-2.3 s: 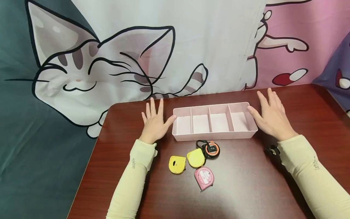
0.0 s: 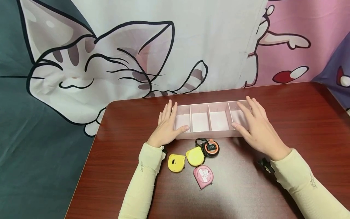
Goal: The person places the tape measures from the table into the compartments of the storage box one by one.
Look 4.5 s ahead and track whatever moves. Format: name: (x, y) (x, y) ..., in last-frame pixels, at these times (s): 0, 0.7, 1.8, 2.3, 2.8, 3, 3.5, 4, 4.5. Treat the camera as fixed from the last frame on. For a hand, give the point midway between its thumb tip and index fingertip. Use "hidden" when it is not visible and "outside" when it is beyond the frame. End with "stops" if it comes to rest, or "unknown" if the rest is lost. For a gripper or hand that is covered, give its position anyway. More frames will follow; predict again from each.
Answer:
right hand: (236, 114) (224, 127) (207, 148) (207, 154) (207, 155) (206, 153) (207, 151) stops

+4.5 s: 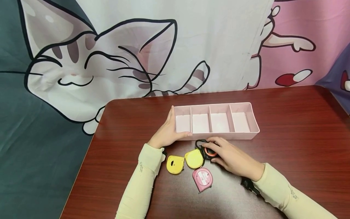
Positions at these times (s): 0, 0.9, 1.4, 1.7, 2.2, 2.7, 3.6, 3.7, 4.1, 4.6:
black and orange tape measure: (211, 151) (211, 149) (211, 148) (212, 147) (213, 146) (214, 144) (221, 137) (221, 136) (225, 133) (231, 127)
right hand: (207, 152) (207, 151) (207, 150) (207, 149) (210, 149) (212, 147) (215, 139) (217, 138) (221, 134) (227, 129)

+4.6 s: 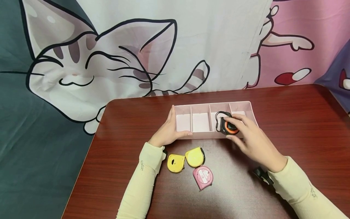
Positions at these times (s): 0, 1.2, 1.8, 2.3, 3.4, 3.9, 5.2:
black and orange tape measure: (230, 125) (240, 118) (243, 117) (245, 117) (244, 116) (243, 117) (241, 117)
right hand: (226, 128) (236, 120) (239, 119) (241, 118) (240, 117) (240, 118) (238, 119)

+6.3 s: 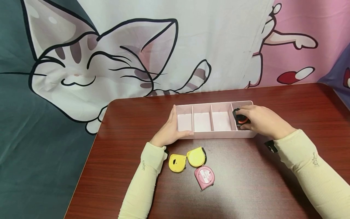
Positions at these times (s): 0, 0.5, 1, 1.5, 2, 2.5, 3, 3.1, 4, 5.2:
right hand: (239, 122) (240, 123) (240, 124) (241, 125) (241, 124) (240, 124) (240, 122) (240, 122) (240, 119) (232, 125)

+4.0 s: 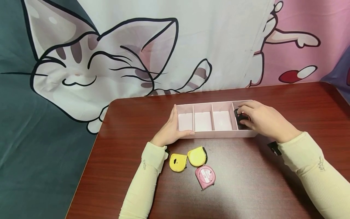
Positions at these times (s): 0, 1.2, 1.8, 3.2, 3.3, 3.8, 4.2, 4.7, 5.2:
right hand: (241, 118) (233, 125) (224, 136) (209, 163) (209, 164) (205, 173) (203, 179) stops

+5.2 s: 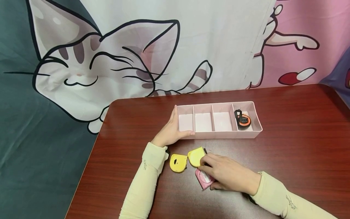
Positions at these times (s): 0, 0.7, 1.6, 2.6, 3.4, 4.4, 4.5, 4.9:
pink tape measure: (206, 178) (207, 176) (211, 171) (214, 168) (216, 165) (215, 159) (215, 158) (214, 156)
right hand: (205, 179) (206, 176) (211, 171) (213, 168) (216, 166) (214, 160) (214, 159) (214, 157)

